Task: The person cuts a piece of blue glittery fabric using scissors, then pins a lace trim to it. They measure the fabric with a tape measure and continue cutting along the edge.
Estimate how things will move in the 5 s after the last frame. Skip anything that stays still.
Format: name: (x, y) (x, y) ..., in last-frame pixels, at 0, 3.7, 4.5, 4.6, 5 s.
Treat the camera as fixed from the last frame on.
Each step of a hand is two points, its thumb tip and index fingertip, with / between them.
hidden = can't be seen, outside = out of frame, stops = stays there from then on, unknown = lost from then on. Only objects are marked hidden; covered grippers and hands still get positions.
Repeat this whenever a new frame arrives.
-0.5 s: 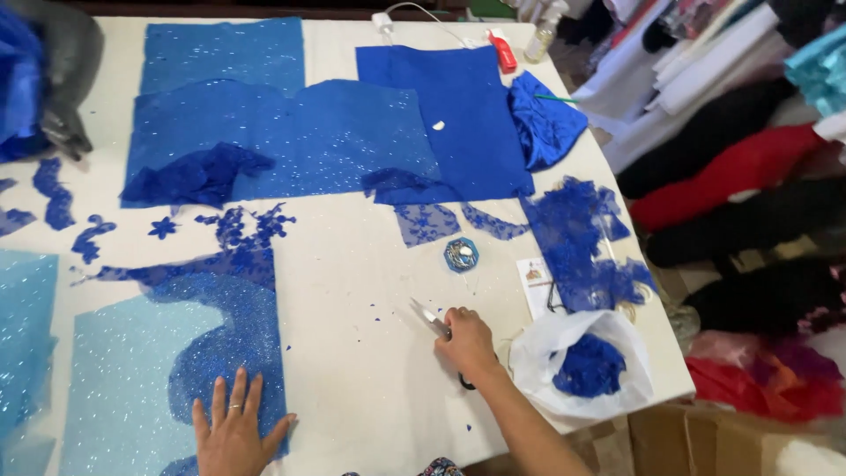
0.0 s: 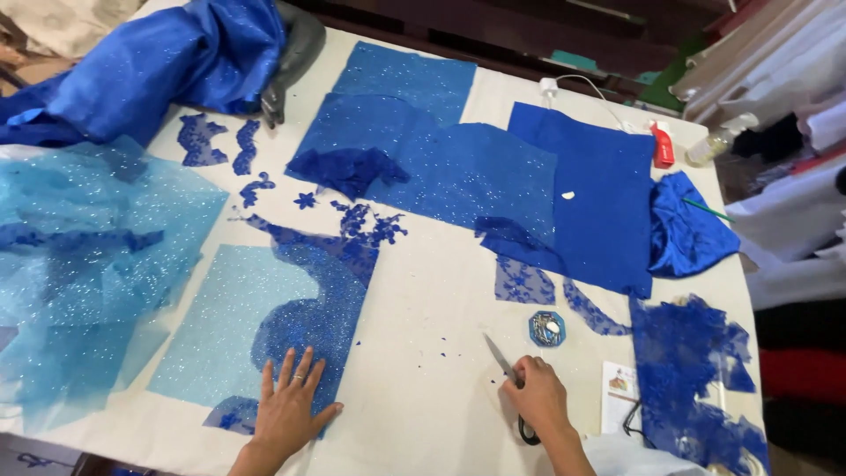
black-handled scissors: (513, 377) (531, 390) (519, 360) (514, 337) (446, 350)
large dark blue lace remnant: (694, 377) (673, 307) stops
left hand: (343, 404)/(323, 358) (393, 421)/(397, 380) (371, 467)/(383, 388) stops
right hand: (510, 382)/(516, 378) (643, 329)/(672, 299) (534, 392)/(537, 363) (519, 374)/(527, 346) (459, 371)/(475, 345)

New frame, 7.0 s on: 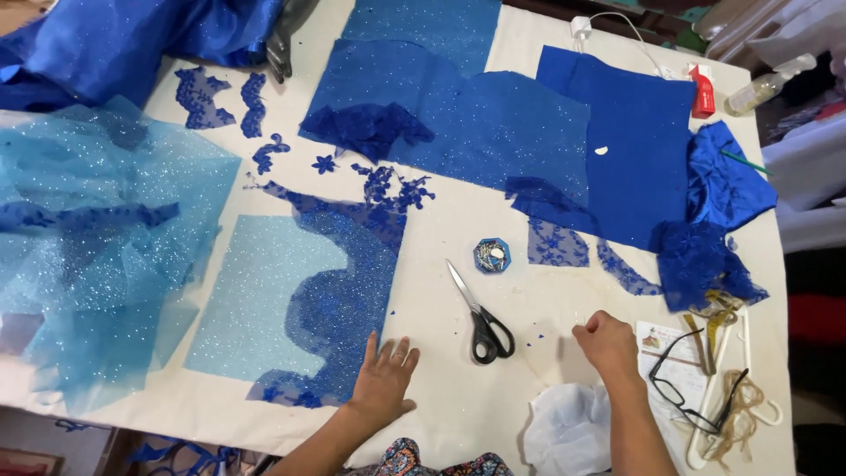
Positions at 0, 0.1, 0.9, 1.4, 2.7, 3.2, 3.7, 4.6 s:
left hand: (414, 406)/(415, 350) (405, 381)/(406, 343) (323, 265)/(316, 243) (328, 259)/(322, 237) (330, 256)/(324, 235) (305, 235)/(282, 218) (307, 231)/(294, 230) (312, 224)/(304, 224)
right hand: (580, 330)/(587, 338) (569, 337)/(572, 343) (378, 266)/(375, 264) (352, 224)/(350, 221) (331, 229)/(330, 227) stops

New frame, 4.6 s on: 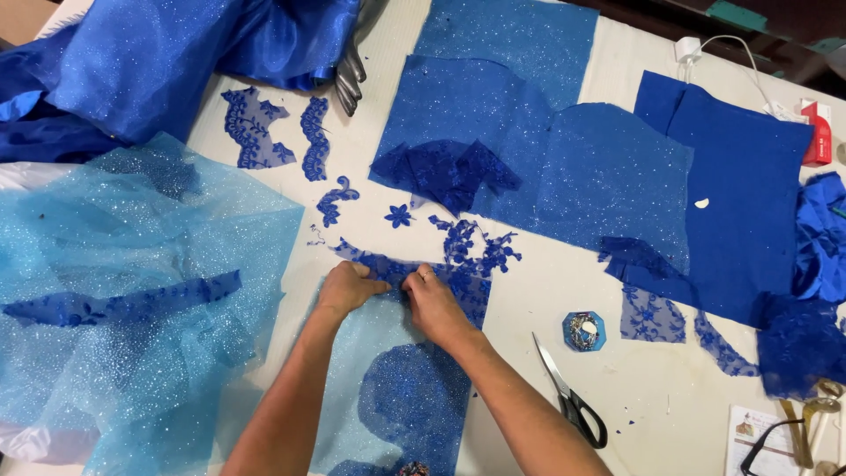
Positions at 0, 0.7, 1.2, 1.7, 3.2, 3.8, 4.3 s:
left hand: (386, 289)/(373, 282) (382, 289)/(384, 274) (382, 288)/(390, 273) (370, 293)/(371, 278) (312, 330)/(283, 300) (305, 292)/(301, 279) (319, 298)/(309, 285)
right hand: (408, 291)/(406, 289) (403, 288)/(401, 287) (406, 288)/(402, 286) (396, 295)/(396, 285) (573, 333)/(579, 330) (599, 336)/(596, 337) (436, 311)/(433, 311)

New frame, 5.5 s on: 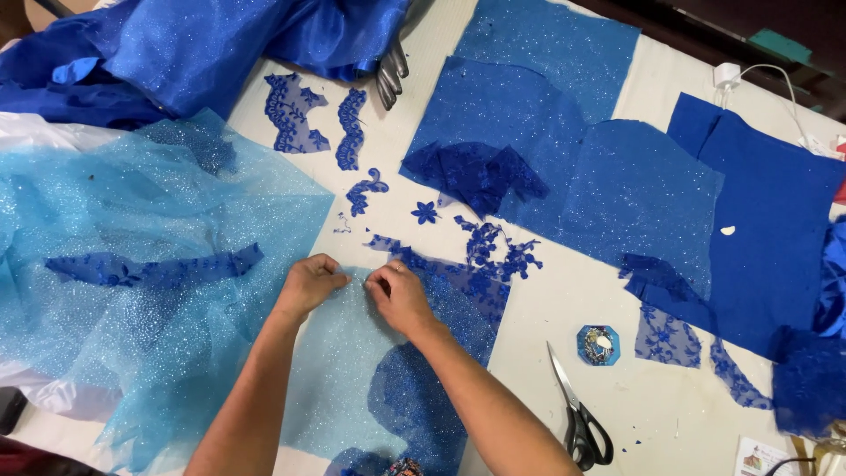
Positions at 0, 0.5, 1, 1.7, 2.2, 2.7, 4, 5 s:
left hand: (345, 282)/(341, 277) (352, 279)/(346, 275) (343, 276)/(338, 262) (331, 305)/(319, 290) (303, 384)/(291, 371) (286, 412)/(275, 399) (274, 429)/(273, 424) (285, 420)/(273, 421)
right hand: (368, 284)/(372, 284) (368, 284)/(370, 284) (367, 283)/(369, 283) (428, 306)/(426, 295) (588, 346)/(596, 343) (603, 346)/(606, 346) (534, 368)/(533, 361) (312, 440)/(317, 432)

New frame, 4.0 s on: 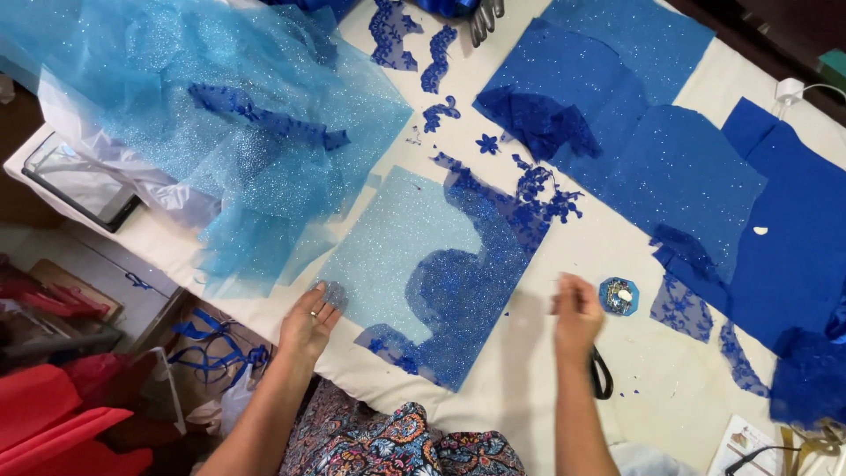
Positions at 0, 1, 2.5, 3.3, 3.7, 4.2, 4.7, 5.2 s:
left hand: (323, 286)/(321, 285) (335, 278)/(318, 286) (336, 281)/(326, 279) (368, 285)/(357, 274) (498, 285)/(493, 270) (511, 294)/(515, 265) stops
right hand: (560, 283)/(560, 279) (356, 298)/(360, 295) (352, 296)/(357, 291) (555, 316)/(557, 303) (619, 305)/(623, 303) (617, 301)/(621, 305) (617, 300)/(619, 303) (625, 299)/(624, 302)

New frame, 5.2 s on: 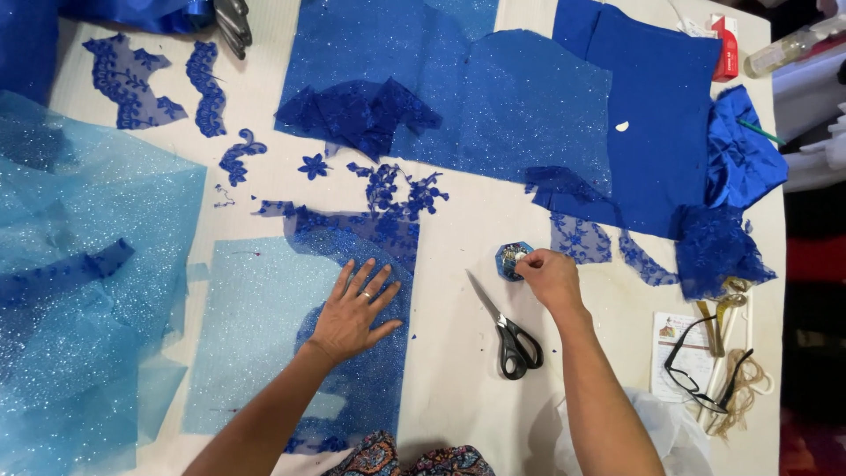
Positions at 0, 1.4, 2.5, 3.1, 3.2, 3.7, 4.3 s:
right hand: (520, 267)/(521, 269) (513, 240)/(519, 238) (400, 288)/(400, 284) stops

